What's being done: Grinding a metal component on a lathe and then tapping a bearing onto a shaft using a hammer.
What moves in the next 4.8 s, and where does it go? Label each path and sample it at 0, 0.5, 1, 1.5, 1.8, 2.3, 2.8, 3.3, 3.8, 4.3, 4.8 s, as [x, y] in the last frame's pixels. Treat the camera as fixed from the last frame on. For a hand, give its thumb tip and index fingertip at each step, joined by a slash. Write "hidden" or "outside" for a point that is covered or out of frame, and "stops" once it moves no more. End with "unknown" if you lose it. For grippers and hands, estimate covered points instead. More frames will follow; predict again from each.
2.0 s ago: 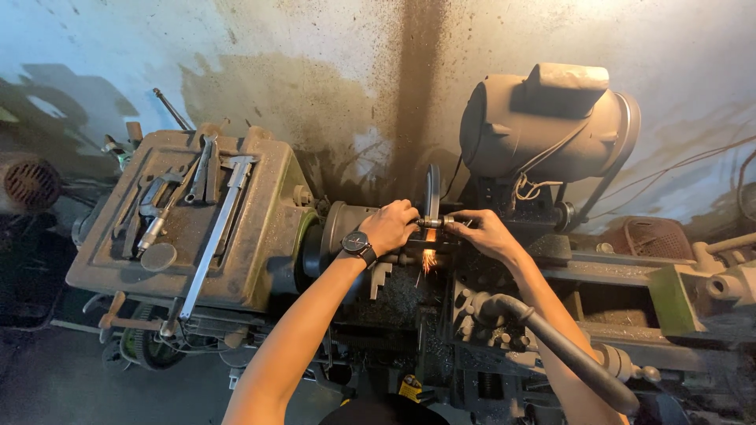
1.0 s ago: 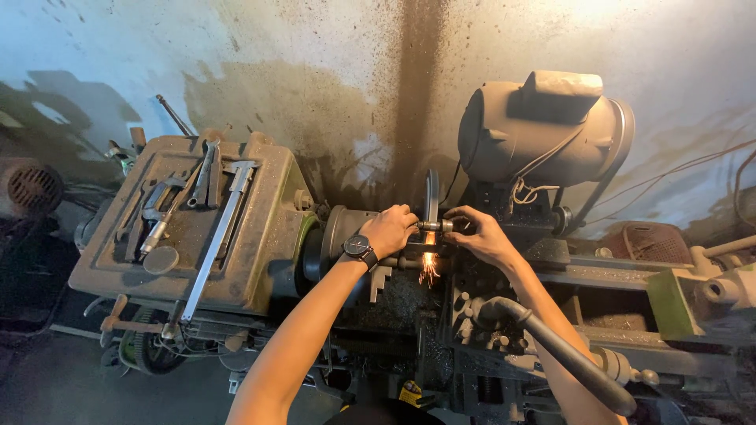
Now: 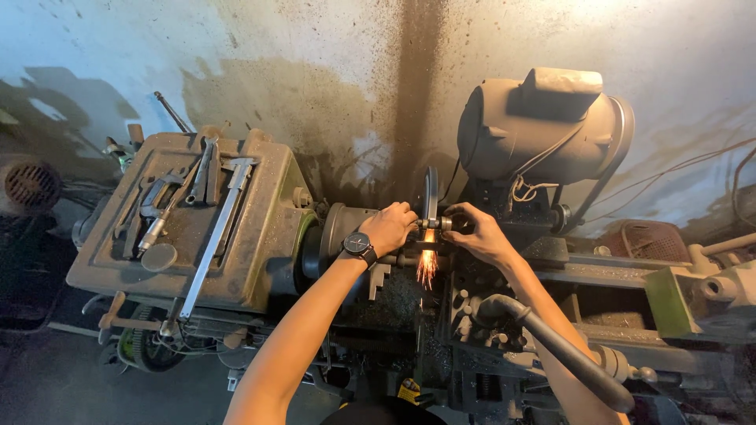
small steel camshaft: [433, 223] [433, 222] [434, 224] [434, 224] [435, 226] [434, 227] [433, 225] [433, 224] [435, 224] [432, 238] [402, 207]
left hand: [415, 227]/[414, 222] [407, 224]/[409, 223] [414, 235]/[412, 217] [414, 234]/[412, 216] [414, 233]/[413, 217] [417, 232]/[414, 223] [415, 231]/[411, 224] [416, 230]/[413, 223] [409, 225]/[408, 225] [408, 245]/[409, 227] [380, 211]/[377, 202]
right hand: [446, 235]/[446, 213] [445, 235]/[445, 215] [449, 231]/[446, 218] [446, 236]/[445, 217] [448, 233]/[446, 220] [449, 232]/[447, 221] [445, 234]/[444, 217] [446, 228]/[446, 217] [447, 235]/[447, 216] [510, 267]/[508, 236] outside

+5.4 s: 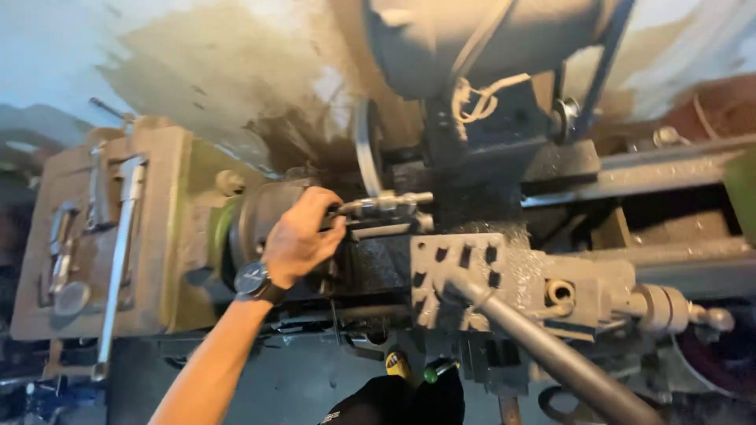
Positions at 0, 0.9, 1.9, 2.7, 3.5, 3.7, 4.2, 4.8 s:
small steel camshaft: [378, 205] [400, 202] stops
left hand: [342, 221]/[338, 203] [376, 213]/[368, 200] [377, 207]/[374, 205] [373, 212]/[369, 204] [378, 211]/[376, 209] [372, 211]/[374, 210] [374, 213]/[370, 208] [367, 210]/[370, 210]
right hand: [518, 329]/[525, 326] [634, 297]/[636, 290] [410, 217]/[408, 181] [413, 213]/[414, 190] [411, 212]/[412, 189] [409, 216]/[409, 188] [410, 203]/[416, 191] [409, 219]/[407, 189]

